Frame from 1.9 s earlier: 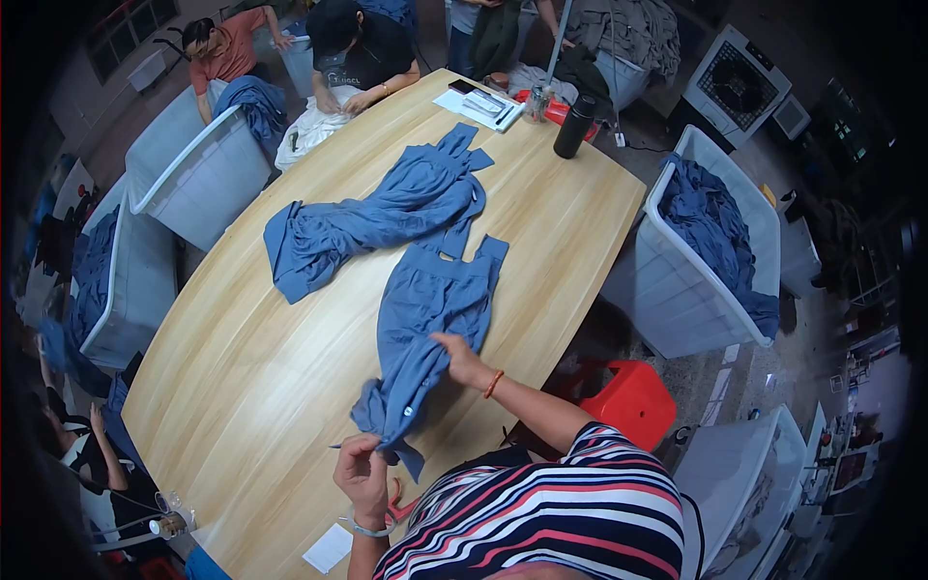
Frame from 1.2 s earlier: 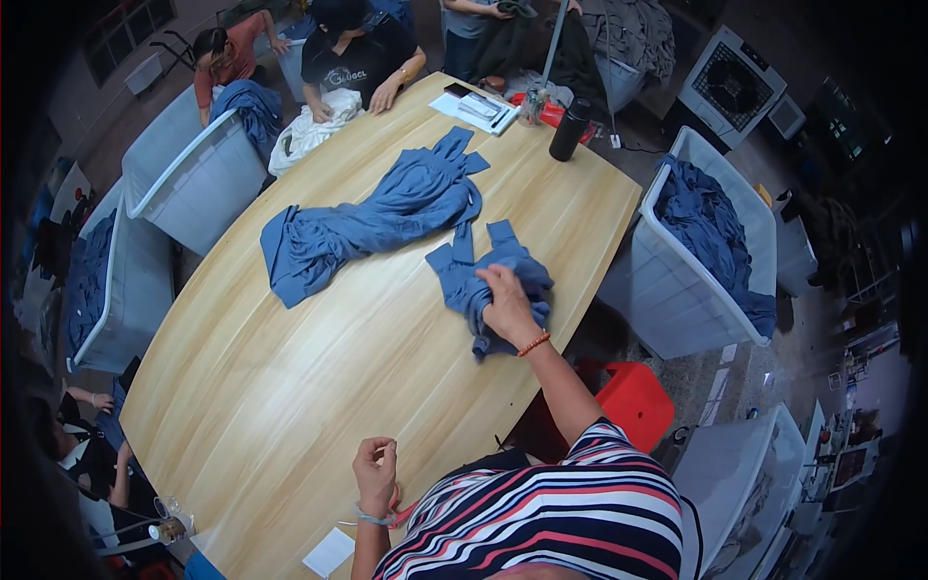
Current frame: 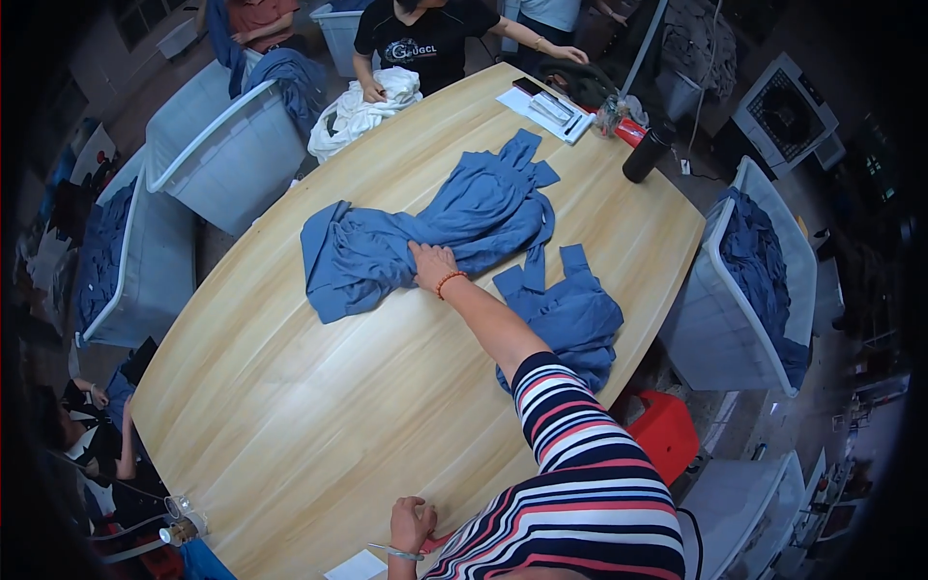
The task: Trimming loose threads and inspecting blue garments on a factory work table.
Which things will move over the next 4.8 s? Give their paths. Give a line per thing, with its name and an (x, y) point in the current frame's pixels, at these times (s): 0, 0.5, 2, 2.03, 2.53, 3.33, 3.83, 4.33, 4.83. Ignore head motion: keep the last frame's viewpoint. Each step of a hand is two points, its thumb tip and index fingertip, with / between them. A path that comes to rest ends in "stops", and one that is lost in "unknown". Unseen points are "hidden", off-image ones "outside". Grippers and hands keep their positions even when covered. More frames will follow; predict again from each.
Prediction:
blue shirt bundle: (431, 232) (430, 295) (423, 383) (423, 383) (423, 394) (398, 431) (378, 385) (395, 408) (386, 397)
left hand: (431, 508)/(422, 503) (432, 493)/(422, 486) (400, 488)/(373, 464) (398, 488)/(372, 464) (349, 486)/(309, 480) (275, 508)/(274, 499) (320, 485)/(283, 481) (398, 420)/(365, 392) (427, 436)/(417, 408)
right hand: (416, 280)/(412, 245) (424, 361)/(412, 337) (445, 463)/(419, 444) (445, 462)/(419, 444) (449, 459)/(420, 446) (435, 382)/(423, 373) (446, 381)/(434, 374) (479, 423)/(454, 426) (435, 459)/(415, 457)

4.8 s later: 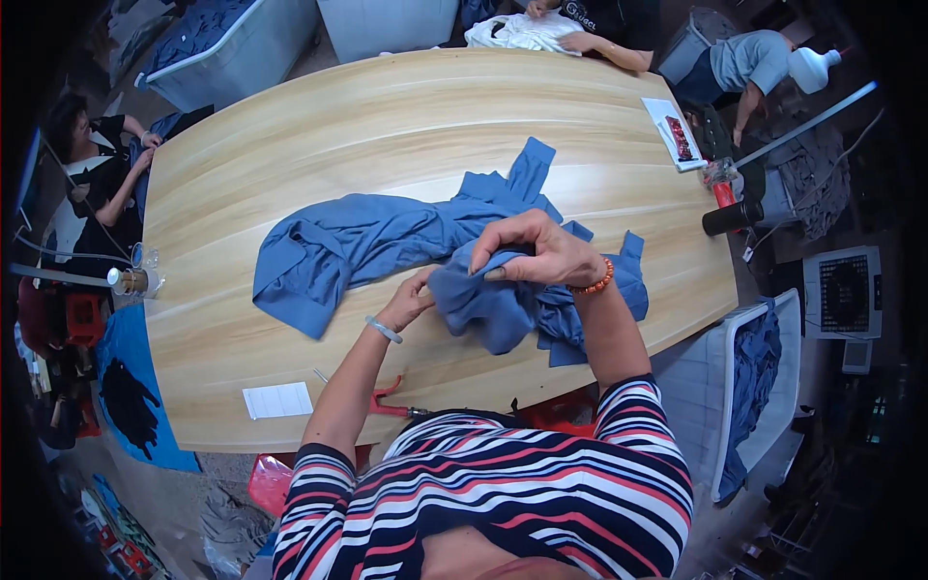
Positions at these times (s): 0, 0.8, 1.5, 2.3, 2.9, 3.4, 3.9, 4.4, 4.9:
blue shirt: (616, 290) (616, 290) (616, 290) (590, 305) (460, 294) (458, 276) (348, 280) (191, 166) (188, 147)
blue shirt bundle: (428, 246) (404, 250) (426, 240) (383, 252) stops
red air blow gun: (381, 403) (375, 402) (433, 343) (581, 299) (620, 242) (542, 220) (499, 218) (442, 237) (458, 240)
left hand: (442, 300)/(446, 272) (326, 319)/(326, 316) (321, 287)/(327, 288) (490, 364)/(479, 328) (366, 272)/(375, 274) (421, 303)/(393, 247) (293, 261)/(292, 229) (178, 194)/(151, 180) (336, 339)/(336, 328)
right hand: (504, 276)/(484, 267) (420, 413)/(412, 395) (464, 371)/(470, 363) (562, 362)/(560, 349) (600, 264)/(599, 259) (538, 278)/(540, 272) (510, 262)/(516, 280) (459, 268)/(467, 277) (471, 270)/(477, 253)

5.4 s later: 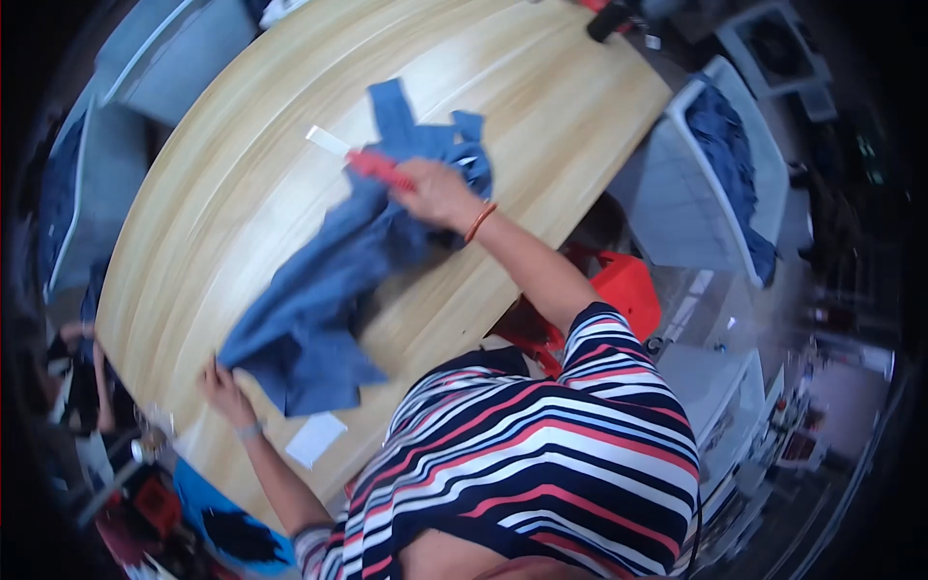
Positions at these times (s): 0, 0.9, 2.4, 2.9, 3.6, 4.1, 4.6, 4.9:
blue shirt bundle: (355, 254) (393, 227) (305, 271) (295, 276) (289, 280) (285, 284) (318, 270) (308, 260)
red air blow gun: (377, 168) (422, 256) (347, 279) (325, 278) (301, 288) (320, 306) (380, 391) (382, 381)
left hand: (224, 364)/(215, 355) (323, 303)/(300, 304) (289, 279)/(295, 282) (289, 290)/(295, 287) (276, 290)/(282, 289) (264, 296)/(275, 282) (344, 303)/(338, 309) (334, 312)/(333, 316)
right hand: (398, 196)/(404, 184) (436, 264)/(430, 255) (391, 273)/(382, 263) (371, 273)/(368, 258) (347, 280)/(347, 266) (362, 302)/(358, 288) (412, 373)/(404, 362) (302, 293)/(295, 281)

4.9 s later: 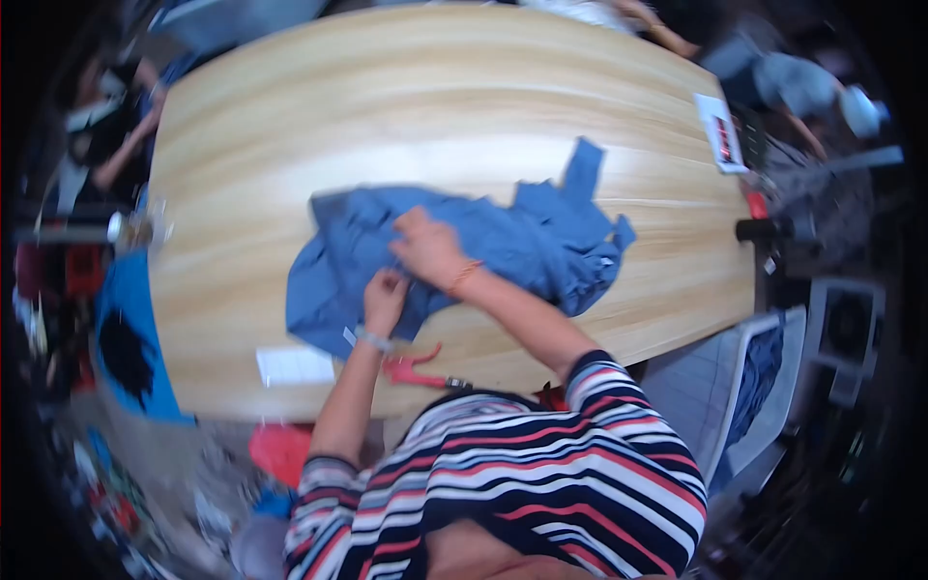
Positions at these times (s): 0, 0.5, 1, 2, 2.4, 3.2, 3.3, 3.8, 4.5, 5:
blue shirt bundle: (464, 244) (488, 237) (504, 245) (476, 260) (468, 266) (451, 260) (448, 257) (438, 272) (483, 266) (490, 259)
left hand: (403, 281)/(398, 282) (378, 256)/(371, 225) (390, 271)/(394, 262) (434, 285)/(426, 258) (446, 296)/(448, 295) (434, 286)/(439, 287) (434, 285)/(438, 287) (443, 291)/(441, 292) (427, 314)/(429, 306) (431, 302)/(429, 299)
right hand: (401, 247)/(403, 233) (390, 256)/(389, 248) (414, 274)/(416, 269) (448, 250)/(454, 252) (454, 255)/(459, 244) (453, 275)/(447, 276) (452, 277)/(447, 277) (464, 293)/(460, 282) (452, 320)/(450, 310) (451, 300)/(454, 295)

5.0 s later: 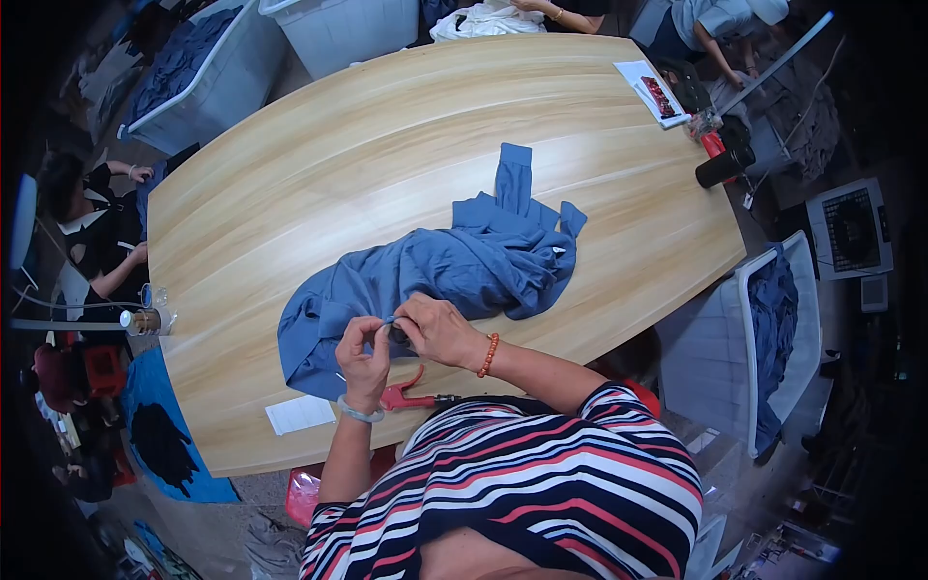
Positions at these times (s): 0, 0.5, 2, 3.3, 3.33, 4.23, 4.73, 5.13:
blue shirt bundle: (428, 278) (413, 288) (405, 295) (460, 259) (460, 260) (454, 268) (461, 263) (459, 262)
left hand: (385, 329)/(382, 326) (380, 329)/(381, 322) (406, 315)/(391, 300) (400, 328)/(406, 321) (402, 328)/(407, 322) (385, 320)/(387, 319) (384, 328)/(387, 310) (383, 333)/(379, 320)
right hand: (401, 323)/(404, 318) (407, 324)/(413, 313) (381, 274)/(389, 272) (392, 282)/(399, 278) (392, 284)/(399, 279) (403, 322)/(404, 310) (399, 330)/(396, 318) (400, 330)/(396, 318)

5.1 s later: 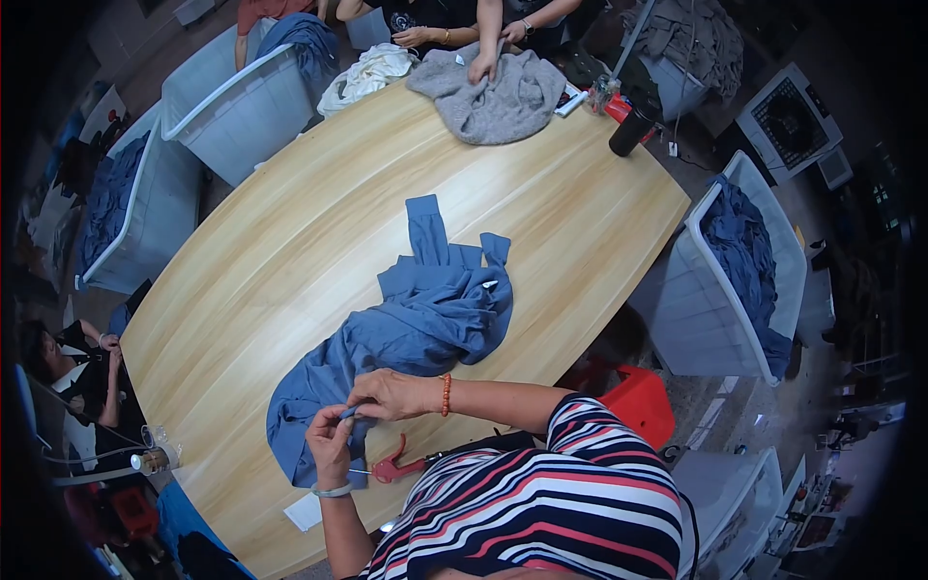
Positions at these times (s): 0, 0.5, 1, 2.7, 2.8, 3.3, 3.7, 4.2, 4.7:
blue shirt bundle: (394, 333) (393, 335) (392, 336) (405, 340) (407, 338) (415, 336) (399, 335) (392, 345) (391, 342)
left hand: (349, 419)/(344, 408) (349, 421)/(341, 413) (347, 419)/(341, 415) (341, 422)/(341, 415) (339, 422)/(340, 414) (378, 416)/(353, 396) (374, 427)/(373, 424) (350, 421)/(354, 419) (347, 417)/(351, 418)
right hand: (362, 413)/(356, 403) (362, 418)/(362, 410) (359, 413)/(359, 406) (354, 420)/(354, 413) (358, 417)/(358, 414) (350, 387)/(351, 380) (344, 371)/(344, 366) (354, 409)/(352, 400) (360, 418)/(354, 406)

